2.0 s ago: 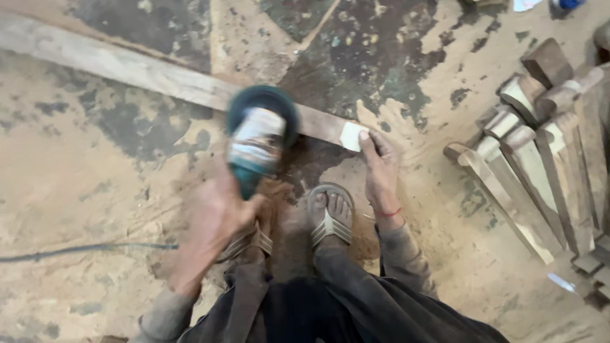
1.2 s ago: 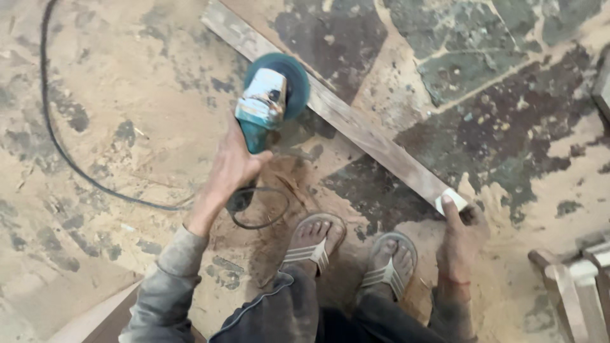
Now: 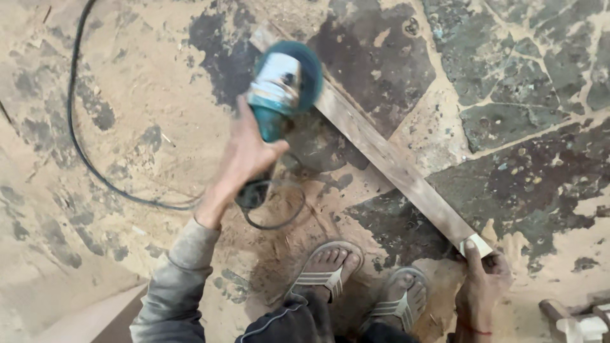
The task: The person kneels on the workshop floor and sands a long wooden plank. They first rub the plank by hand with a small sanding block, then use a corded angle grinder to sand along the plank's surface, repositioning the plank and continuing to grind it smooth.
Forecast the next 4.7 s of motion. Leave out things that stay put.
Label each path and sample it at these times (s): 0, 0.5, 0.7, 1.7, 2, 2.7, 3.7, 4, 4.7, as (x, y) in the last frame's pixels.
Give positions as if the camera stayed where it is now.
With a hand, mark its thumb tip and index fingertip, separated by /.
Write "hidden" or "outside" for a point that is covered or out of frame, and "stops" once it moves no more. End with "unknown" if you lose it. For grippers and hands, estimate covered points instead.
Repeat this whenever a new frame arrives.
teal corded angle grinder: (271, 108) (288, 99) (231, 68) (330, 181) (299, 135) (379, 204) (221, 80) (221, 59) (360, 199)
long wooden plank with a pale rounded end: (372, 145) (372, 142) (365, 136) (368, 135) (375, 145) (382, 163) (384, 145) (382, 138) (482, 189)
left hand: (284, 143)/(240, 91) (293, 136)/(261, 80) (255, 93)/(197, 40) (323, 211)/(308, 154) (307, 171)/(280, 107) (350, 233)/(349, 177) (246, 111)/(202, 69) (246, 87)/(193, 38) (347, 233)/(343, 173)
right hand: (471, 244)/(473, 243) (474, 237)/(475, 233) (474, 237)/(477, 233) (470, 241)/(472, 238) (469, 236)/(468, 234) (474, 224)/(475, 218) (465, 232)/(484, 216) (467, 230)/(477, 216) (470, 238)/(479, 220)

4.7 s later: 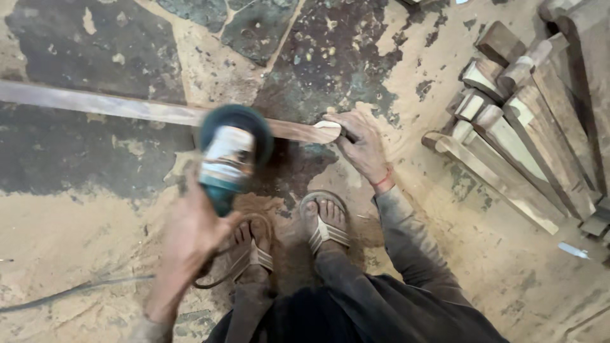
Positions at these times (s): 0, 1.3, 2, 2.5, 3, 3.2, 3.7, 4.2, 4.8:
teal corded angle grinder: (224, 173) (142, 155) outside (178, 185) (9, 224) outside outside outside (25, 238)
long wooden plank with a pale rounded end: (157, 111) (135, 120) (119, 113) (122, 106) (40, 147) (40, 147) (40, 147) (134, 104) (86, 101)
left hand: (235, 210)/(191, 163) (166, 188)/(102, 152) (15, 150)/outside (191, 217)/(140, 167) (69, 227)/outside (36, 230)/outside outside (39, 254)/outside (81, 237)/outside
right hand: (337, 135)/(329, 116) (333, 135)/(326, 119) (337, 136)/(331, 120) (337, 134)/(329, 120) (271, 190)/(262, 167) (206, 275)/(166, 264) (245, 217)/(224, 201) (315, 173)/(303, 152) (320, 138)/(310, 123)

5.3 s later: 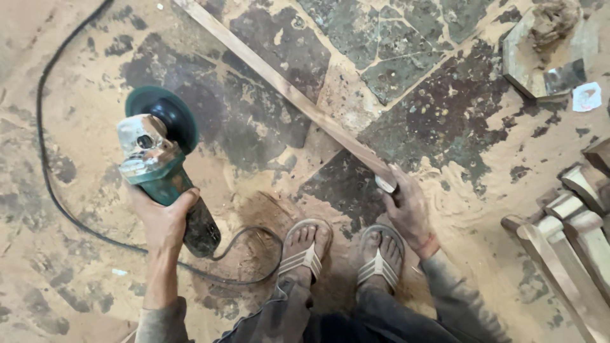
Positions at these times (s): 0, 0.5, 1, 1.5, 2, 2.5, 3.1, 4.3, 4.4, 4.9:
teal corded angle grinder: (158, 173) (153, 184) (161, 181) (151, 128) (254, 165) (325, 180) (169, 119) (269, 161) (251, 155) (374, 201)
long wooden plank with a pale rounded end: (286, 91) (312, 97) (293, 119) (290, 125) (300, 125) (294, 121) (302, 123) (305, 103) (335, 119) (351, 117)
left hand: (193, 188)/(146, 161) (190, 203)/(152, 178) (191, 197)/(146, 174) (179, 137)/(132, 117) (267, 194)/(236, 154) (326, 211)/(299, 159) (195, 135)/(151, 106) (282, 195)/(258, 152) (268, 187)/(244, 146) (356, 229)/(354, 170)
right hand: (381, 191)/(392, 166) (394, 187)/(403, 164) (420, 183)/(424, 175) (414, 182)/(429, 163) (414, 187)/(426, 169) (417, 190)/(427, 174) (417, 188)/(425, 173) (411, 192)/(426, 175) (411, 191)/(423, 175) (415, 191)/(435, 169)

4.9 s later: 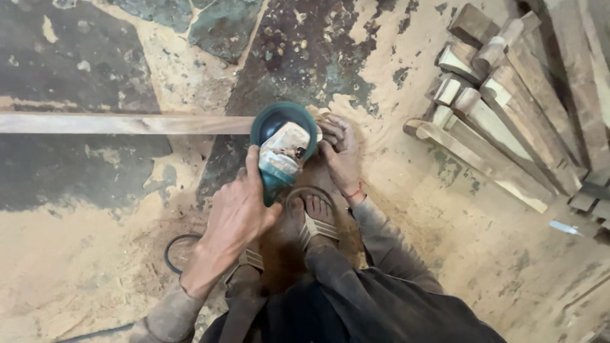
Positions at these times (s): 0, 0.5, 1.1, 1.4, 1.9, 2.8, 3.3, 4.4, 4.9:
teal corded angle grinder: (278, 169) (279, 167) (197, 178) (279, 160) (122, 162) (50, 228) outside (211, 163) outside
long wooden plank with a pale rounded end: (148, 124) (145, 125) (134, 122) (128, 121) (174, 112) (182, 89) (175, 90) (153, 94) (155, 84)
left hand: (273, 205)/(243, 147) (272, 202)/(246, 143) (216, 205)/(172, 158) (270, 198)/(242, 141) (161, 193)/(101, 163) (92, 234)/(28, 229) outside (222, 197)/(167, 152) outside
right hand: (317, 136)/(326, 106) (317, 138)/(328, 109) (317, 136)/(326, 110) (321, 136)/(330, 108) (313, 140)/(320, 114) (337, 121)/(335, 129) (324, 149)/(320, 125) (321, 149)/(314, 131) (316, 152)/(312, 127)

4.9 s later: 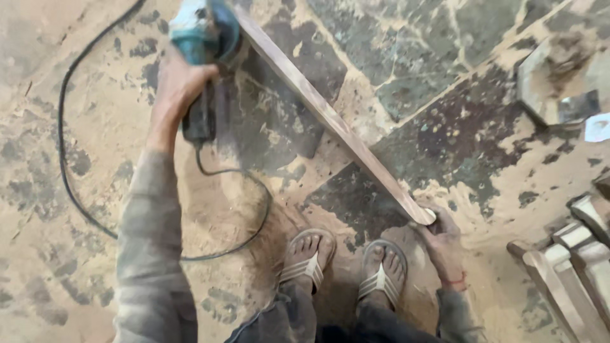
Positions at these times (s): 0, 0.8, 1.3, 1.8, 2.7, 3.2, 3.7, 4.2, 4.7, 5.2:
teal corded angle grinder: (195, 46) (233, 145) (246, 159) (237, 171) (178, 182) (276, 181) (246, 170) (237, 172) (244, 180) (267, 190)
long wooden plank with a pale rounded end: (322, 110) (335, 106) (326, 103) (330, 101) (363, 163) stops
left hand: (227, 66)/(181, 30) (247, 170)/(219, 137) (259, 186)/(240, 149) (253, 195)/(224, 163) (207, 200)/(165, 175) (278, 217)/(247, 171) (257, 198)/(223, 163) (248, 202)/(217, 163) (257, 209)/(222, 171) (268, 224)/(239, 182)
right hand: (413, 221)/(421, 200) (432, 210)/(429, 199) (429, 221)/(438, 206) (360, 141)/(374, 128) (339, 148)/(332, 144) (402, 187)/(415, 163) (405, 190)/(415, 169) (407, 193)/(416, 171) stops

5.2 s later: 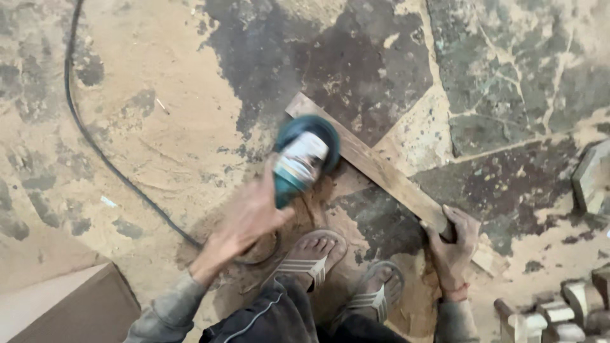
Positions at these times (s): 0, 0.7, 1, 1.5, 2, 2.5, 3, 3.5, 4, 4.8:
teal corded angle grinder: (294, 175) (269, 139) (344, 202) (302, 163) (181, 166) (207, 173) (214, 178) (225, 177) (245, 173) (253, 172)
long wooden plank with a pale rounded end: (393, 181) (391, 184) (392, 185) (394, 182) (381, 194) (387, 198) (397, 205) (407, 206) (480, 233) (417, 222)
left hand: (285, 211)/(266, 156) (274, 174)/(249, 120) (329, 236)/(318, 177) (297, 197)/(275, 142) (209, 190)/(163, 162) (228, 198)/(191, 162) (234, 203)/(202, 165) (240, 208)/(208, 163) (255, 209)/(240, 170) (235, 190)/(265, 174)
right hand: (427, 225)/(445, 209) (422, 225)/(444, 210) (422, 226)/(447, 209) (425, 225)/(445, 203) (418, 228)/(425, 215) (420, 240)/(437, 229) (424, 244)/(447, 223) (404, 222)/(421, 197) (467, 256)/(491, 225) (402, 231)/(421, 208)

